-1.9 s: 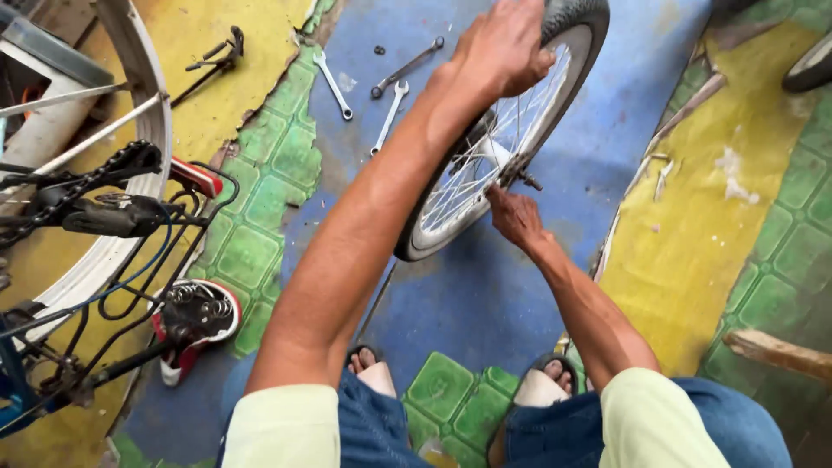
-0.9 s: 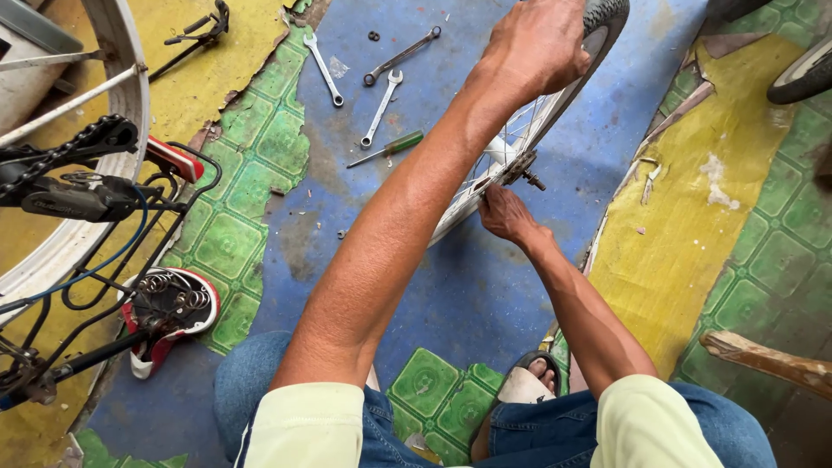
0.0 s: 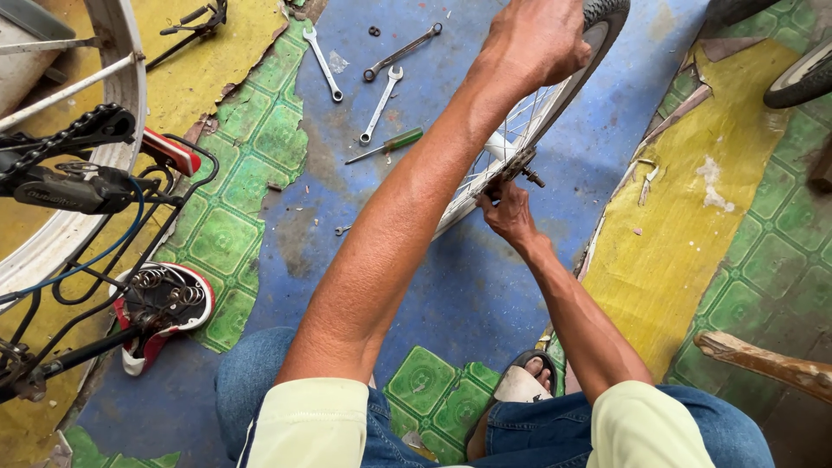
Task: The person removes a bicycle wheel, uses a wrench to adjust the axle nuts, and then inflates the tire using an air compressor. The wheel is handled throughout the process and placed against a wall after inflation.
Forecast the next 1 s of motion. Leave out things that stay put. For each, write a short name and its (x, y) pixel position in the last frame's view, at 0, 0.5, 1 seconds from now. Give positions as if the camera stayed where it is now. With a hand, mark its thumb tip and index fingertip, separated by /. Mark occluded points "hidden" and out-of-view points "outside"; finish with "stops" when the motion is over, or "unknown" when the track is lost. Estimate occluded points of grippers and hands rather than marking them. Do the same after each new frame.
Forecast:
left hand: (580, 45)/(569, 16) (585, 45)/(560, 27) (599, 57)/(580, 27)

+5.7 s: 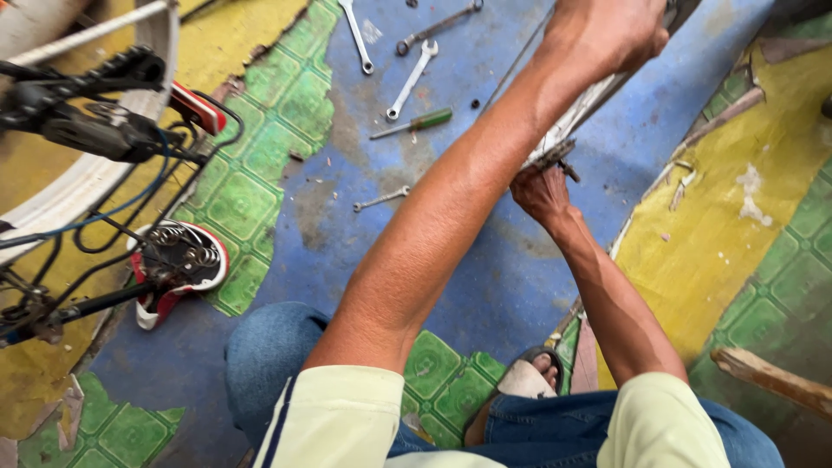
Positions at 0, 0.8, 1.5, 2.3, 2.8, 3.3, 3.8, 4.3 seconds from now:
small bicycle wheel with white rim and black tire: (578, 114) (588, 101) (589, 98) (587, 97) (581, 102) (581, 102) (577, 101) (567, 107)
left hand: (646, 58)/(651, 6) (654, 35)/outside (653, 32)/outside (649, 32)/outside (648, 36)/outside (646, 35)/outside (648, 30)/outside (638, 29)/outside
right hand: (518, 168)/(522, 163) (510, 175)/(519, 179) (512, 171)/(519, 180) (512, 169)/(527, 186) (512, 176)/(525, 191) (506, 175)/(523, 185) (513, 175)/(521, 181) (508, 171)/(511, 175)

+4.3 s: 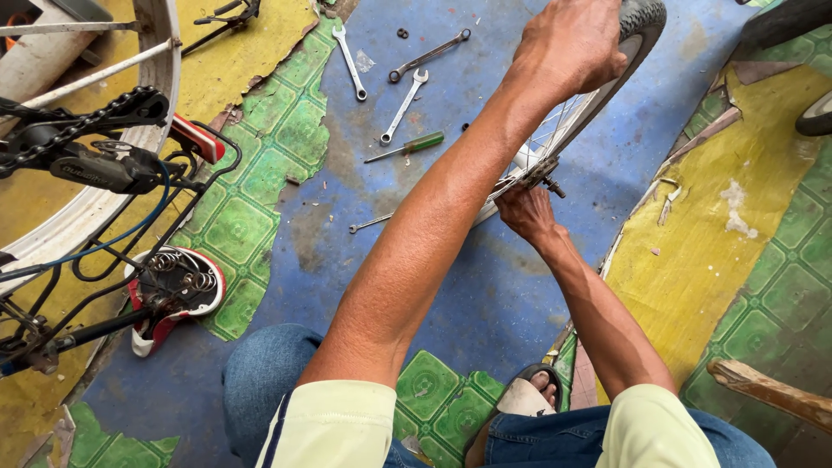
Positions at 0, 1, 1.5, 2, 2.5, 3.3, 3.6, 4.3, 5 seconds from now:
small bicycle wheel with white rim and black tire: (553, 130) (550, 133) (523, 143) (452, 132) (487, 168) stops
left hand: (615, 58)/(612, 2) (615, 64)/(611, 8) (619, 44)/(576, 8) (376, 95)/(349, 100) (438, 102)/(418, 72) (482, 259)/(478, 243) (478, 258)/(475, 248) (494, 254)/(485, 249) (496, 243)/(485, 253)
right hand: (499, 192)/(502, 195) (494, 193)/(501, 174) (497, 191)/(496, 192) (473, 203)/(474, 196) (481, 236)/(487, 231) (486, 235)/(495, 234) (485, 234)/(490, 235) (480, 235)/(500, 235) (481, 233)/(495, 231)

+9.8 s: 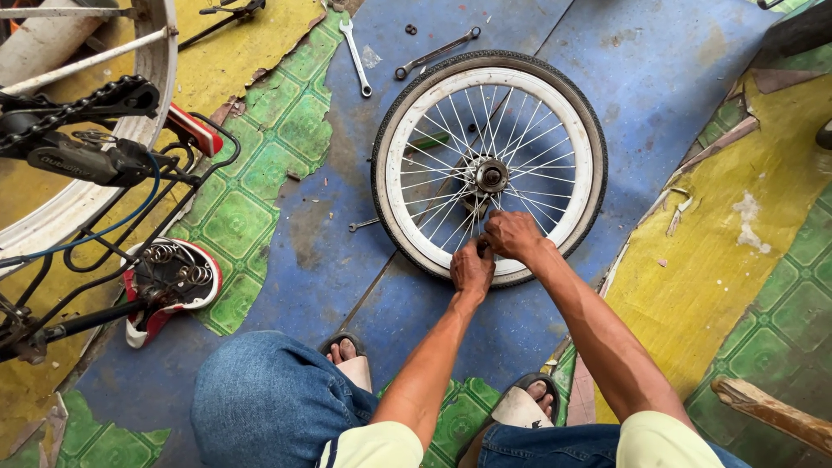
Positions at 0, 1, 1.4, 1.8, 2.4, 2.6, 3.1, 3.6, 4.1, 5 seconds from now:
small bicycle wheel with white rim and black tire: (489, 169) (489, 169) (488, 170) (489, 169) (490, 168) (490, 169) (488, 171) (485, 170) (487, 169) outside
small metal hand tool: (497, 204) (497, 205) (496, 206) (498, 207) (498, 206) (498, 205) (445, 201) (390, 197) (333, 193) (333, 193)
left hand: (492, 242)/(485, 241) (493, 243)/(485, 245) (494, 244)/(486, 244) (493, 248)/(485, 243) (491, 247)/(487, 244) (490, 249)/(486, 238) (380, 215)/(380, 222) (337, 156)/(316, 177) (408, 132)/(389, 164) outside/(579, 14)
right hand: (481, 237)/(491, 235) (484, 241)/(492, 237) (481, 244)/(489, 227) (483, 244)/(495, 236) (484, 241)/(491, 234) (483, 235)/(491, 230) (449, 221)/(468, 224) (416, 254)/(441, 223) (434, 275)/(427, 201) outside

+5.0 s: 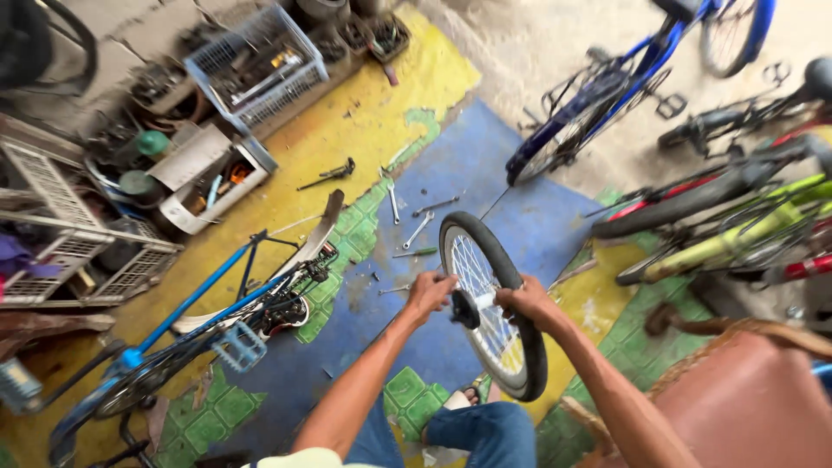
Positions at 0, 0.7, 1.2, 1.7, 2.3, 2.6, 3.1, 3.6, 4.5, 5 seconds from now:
small bicycle wheel with white rim and black tire: (491, 306) (543, 126) (573, 0) outside outside outside outside outside outside outside
left hand: (457, 273)/(453, 282) outside outside outside outside outside outside outside outside outside
right hand: (498, 296)/(497, 290) (573, 119)/(574, 124) outside outside outside outside outside outside outside outside

